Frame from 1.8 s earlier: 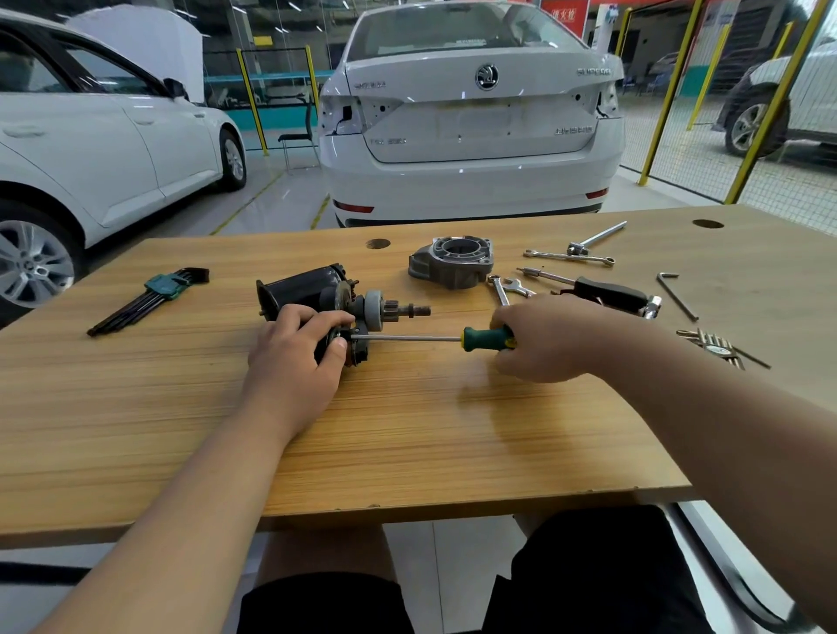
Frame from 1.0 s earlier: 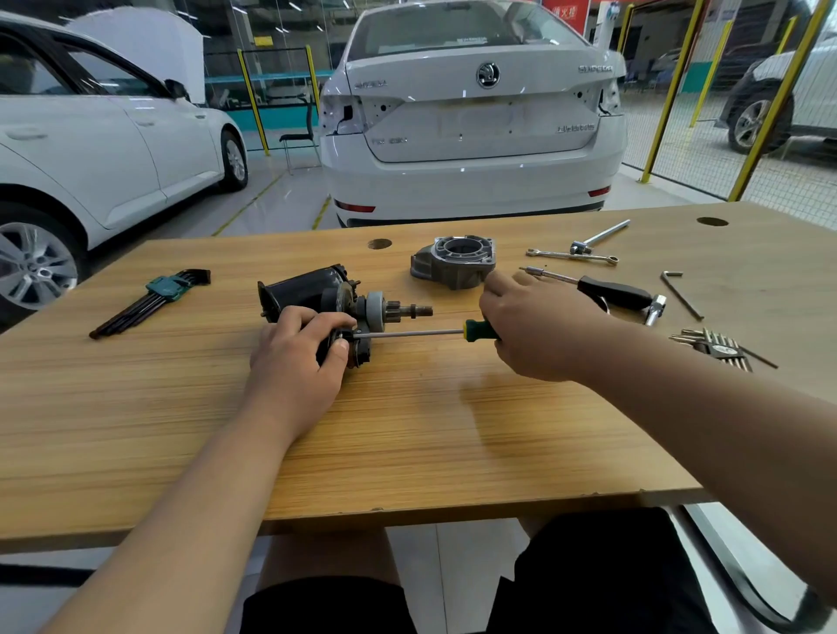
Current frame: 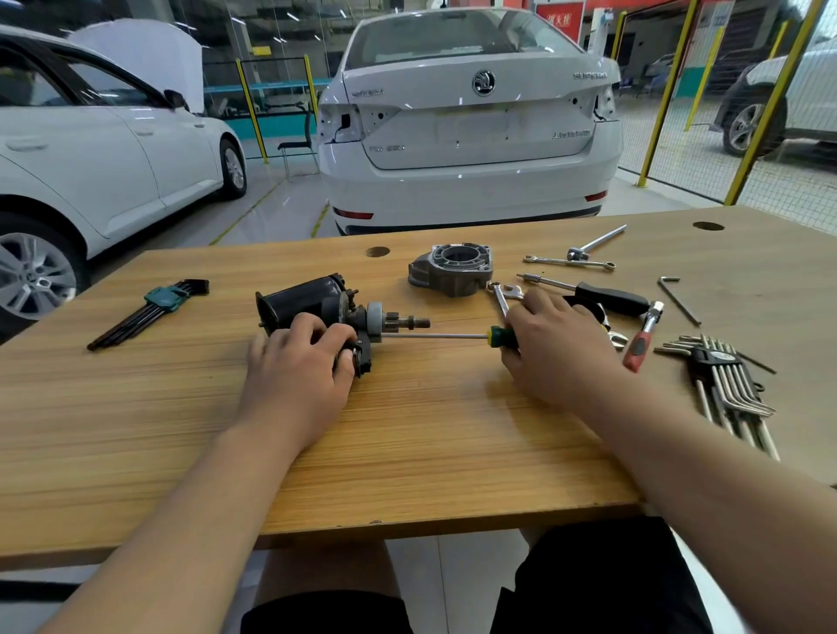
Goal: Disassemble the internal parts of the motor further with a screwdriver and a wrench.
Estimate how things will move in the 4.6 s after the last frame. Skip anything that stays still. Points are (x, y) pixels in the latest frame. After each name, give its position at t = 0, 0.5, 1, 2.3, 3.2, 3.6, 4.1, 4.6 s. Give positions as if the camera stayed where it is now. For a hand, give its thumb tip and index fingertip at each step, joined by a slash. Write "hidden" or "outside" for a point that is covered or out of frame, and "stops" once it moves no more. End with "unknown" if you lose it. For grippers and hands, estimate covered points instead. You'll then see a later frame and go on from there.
starter motor drive assembly with solenoid: (353, 337) (363, 341) (337, 349) (353, 309) (404, 318) (426, 329) (453, 335) (453, 337)
green and yellow screwdriver: (497, 337) (514, 326) (588, 312) (623, 333) stops
silver torx key set in black holder: (722, 382) (722, 382) (722, 382) (722, 382) (722, 382) (722, 382) (722, 382) (735, 407)
left hand: (345, 346)/(349, 329) (377, 328)/(369, 323) (537, 339)/(520, 333) (328, 307)/(337, 288) (389, 296)/(383, 299) (417, 309)/(398, 297) (449, 331)/(425, 299) (453, 330)/(427, 296)
right hand: (497, 346)/(506, 320) (502, 330)/(514, 317) (572, 282)/(558, 310) (512, 314)/(504, 296) (529, 322)/(525, 316) (655, 295)/(644, 290) (531, 344)/(530, 341) (699, 360)/(756, 353)

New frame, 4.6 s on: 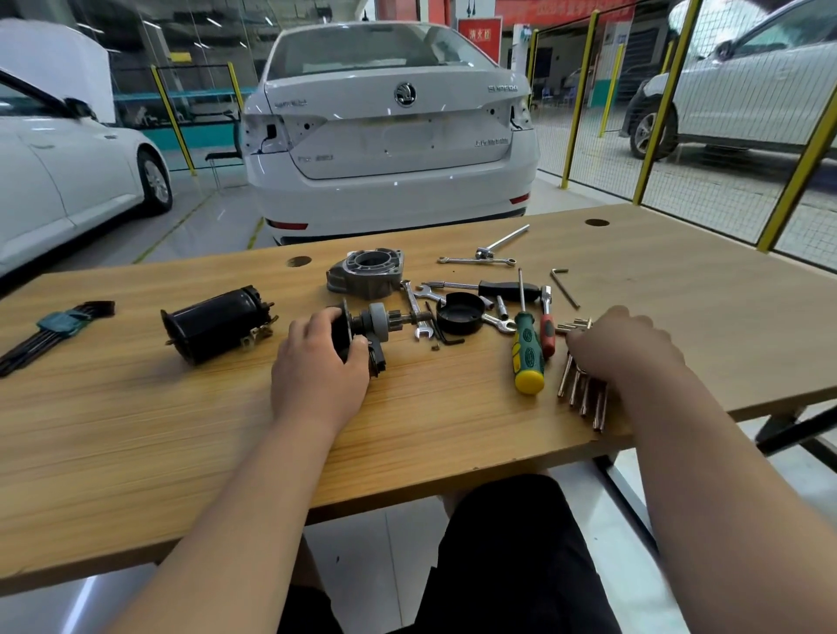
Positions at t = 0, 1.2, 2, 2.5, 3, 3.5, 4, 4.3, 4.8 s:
starter motor drive assembly with solenoid: (358, 336) (330, 385) stops
silver torx key set in black holder: (587, 373) (230, 360) (244, 413) (235, 418) (224, 422) (230, 425) (241, 427) (243, 430) (252, 431)
left hand: (355, 329)/(331, 300) (205, 271)/(322, 299) (252, 302)/(348, 346) (247, 302)/(352, 347) (286, 327)/(336, 371) (281, 318)/(348, 347) (298, 364)/(340, 374) (299, 368)/(344, 365) (296, 383)/(346, 373)
right hand: (573, 337)/(618, 327) (346, 390)/(378, 417) (294, 350)/(237, 341) (303, 352)/(255, 360) (300, 364)/(295, 363) (294, 346)/(265, 363) (305, 366)/(296, 368) (286, 356)/(273, 365) (308, 369)/(285, 379)

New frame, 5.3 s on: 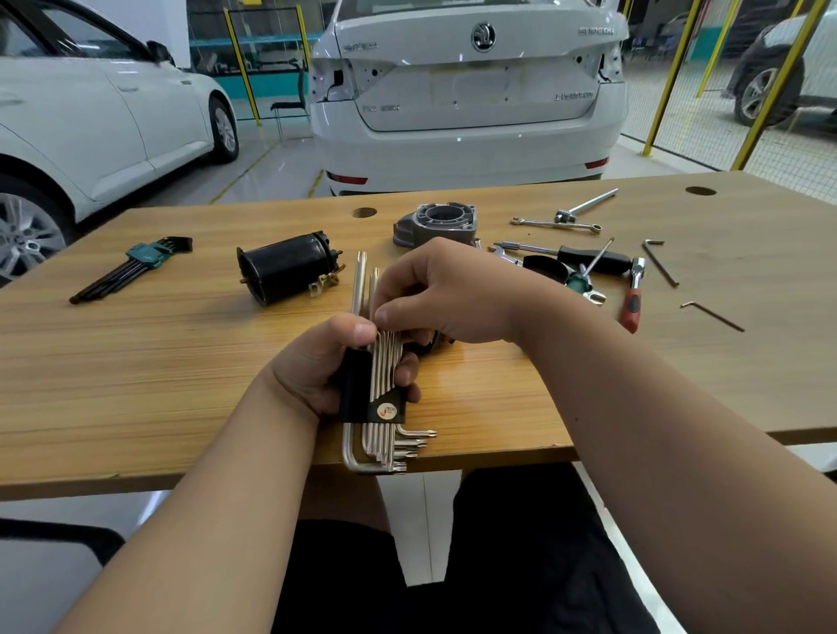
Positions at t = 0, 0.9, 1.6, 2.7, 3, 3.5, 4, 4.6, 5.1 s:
starter motor drive assembly with solenoid: (429, 344) (429, 344) (429, 344) (429, 344) (429, 344) (429, 344) (429, 344) (431, 280) (363, 240)
silver torx key set in black holder: (374, 383) (352, 380) (346, 345) (341, 339) (328, 348) (448, 302) (659, 244) (655, 306) (668, 290)
small silver L-shaped torx key: hidden hidden (374, 290) (355, 285) (426, 164) (473, 271) (692, 339) (562, 329) (472, 322)
left hand: (387, 335)/(431, 334) (390, 326)/(413, 330) (375, 285)/(395, 290) (356, 281)/(371, 283) (351, 283)/(367, 272) (453, 247)/(465, 217) (519, 222)/(486, 183) (423, 270)/(417, 293) (366, 248)/(381, 254)
right hand: (373, 312)/(370, 324) (375, 321)/(371, 318) (364, 262)/(367, 264) (349, 254)/(360, 254) (425, 118)/(426, 135) (461, 274)/(451, 293) (651, 232)/(649, 275) (677, 250)/(693, 224) (457, 272)/(433, 263)

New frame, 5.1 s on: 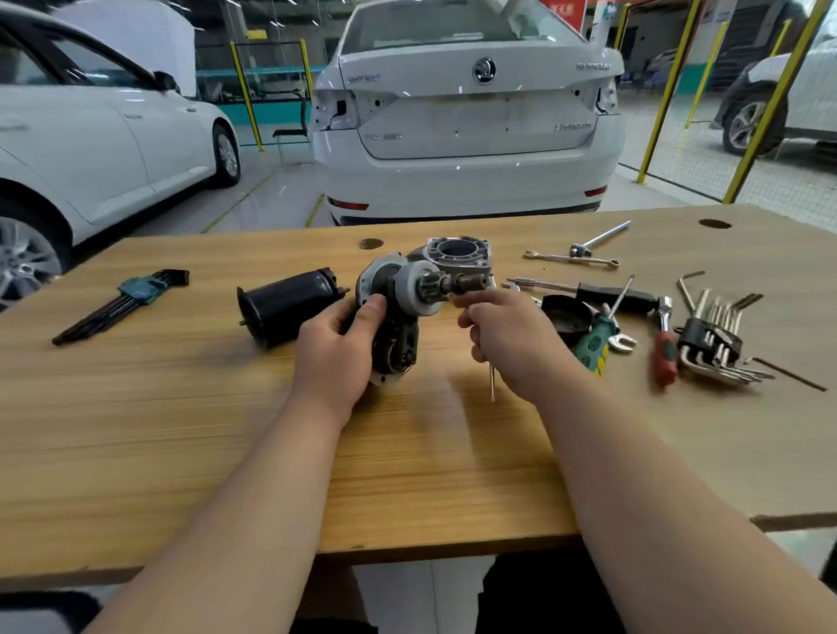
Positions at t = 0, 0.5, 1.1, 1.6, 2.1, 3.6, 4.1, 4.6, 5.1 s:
starter motor drive assembly with solenoid: (396, 311) (364, 299) (386, 299) (392, 304) (387, 300) (394, 308) (397, 312) (377, 297) (356, 293)
small silver L-shaped torx key: (492, 369) (498, 402) (420, 334) (418, 335) (413, 334) (408, 342) (417, 341) (426, 341) (385, 343)
left hand: (380, 292)/(396, 298) (342, 277)/(382, 278) (358, 281)/(386, 284) (363, 286)/(389, 290) (360, 285)/(386, 288) (366, 282)/(395, 297) (376, 286)/(403, 300) (343, 282)/(373, 287) (327, 279)/(356, 282)
right hand: (475, 315)/(449, 304) (435, 326)/(428, 338) (425, 320)/(423, 330) (421, 334)/(417, 339) (422, 329)/(416, 333) (410, 335)/(410, 362) (407, 326)/(449, 360) (432, 343)/(414, 371) (387, 341)/(368, 367)

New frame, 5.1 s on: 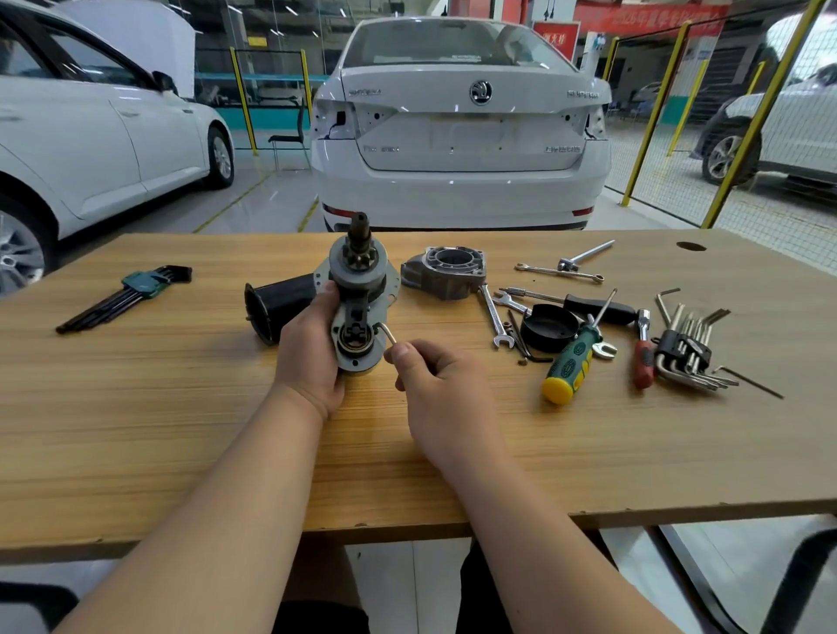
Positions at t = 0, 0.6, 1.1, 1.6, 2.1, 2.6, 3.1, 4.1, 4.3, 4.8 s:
starter motor drive assembly with solenoid: (358, 295) (366, 296) (368, 295) (371, 296) (373, 301) (385, 310) (387, 312) (384, 308) (381, 307) (376, 306)
small silver L-shaped torx key: (391, 339) (393, 343) (400, 342) (412, 384) (390, 332) (402, 331) (403, 353) (413, 399) (412, 379) (391, 332)
left hand: (335, 279)/(363, 283) (343, 281)/(368, 288) (341, 281)/(366, 286) (344, 282)/(369, 286) (347, 283)/(376, 290) (357, 289)/(386, 298) (359, 290)/(385, 297) (356, 289)/(382, 296) stops
right hand: (392, 337)/(376, 360) (390, 344)/(379, 367) (394, 345)/(374, 351) (390, 330)/(380, 346) (390, 322)/(400, 341) (407, 321)/(410, 345) (402, 352)/(394, 376) (389, 349)/(382, 368) (391, 350)/(393, 369) (390, 325)/(416, 316)

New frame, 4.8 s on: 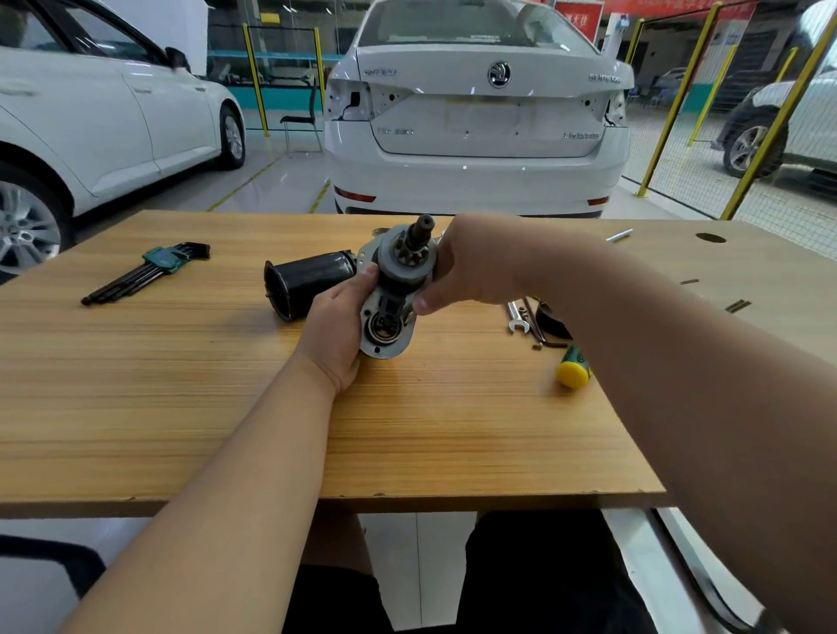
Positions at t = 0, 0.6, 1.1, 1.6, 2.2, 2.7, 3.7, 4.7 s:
starter motor drive assembly with solenoid: (395, 286) (386, 278) (389, 281) (386, 279) (382, 275) (377, 274) stops
small silver L-shaped torx key: (411, 311) (426, 326) (411, 329) (405, 331) (402, 332) (398, 329) (388, 324) (403, 313)
left hand: (373, 265)/(399, 275) (362, 262)/(391, 267) (363, 263)/(391, 269) (361, 263)/(389, 269) (359, 261)/(387, 268) (358, 259)/(387, 267) stops
right hand: (410, 304)/(436, 296) (430, 332)/(418, 354) (412, 340)/(403, 360) (405, 343)/(393, 363) (399, 342)/(389, 357) (398, 342)/(389, 368) (390, 335)/(381, 359) (410, 318)/(408, 346)

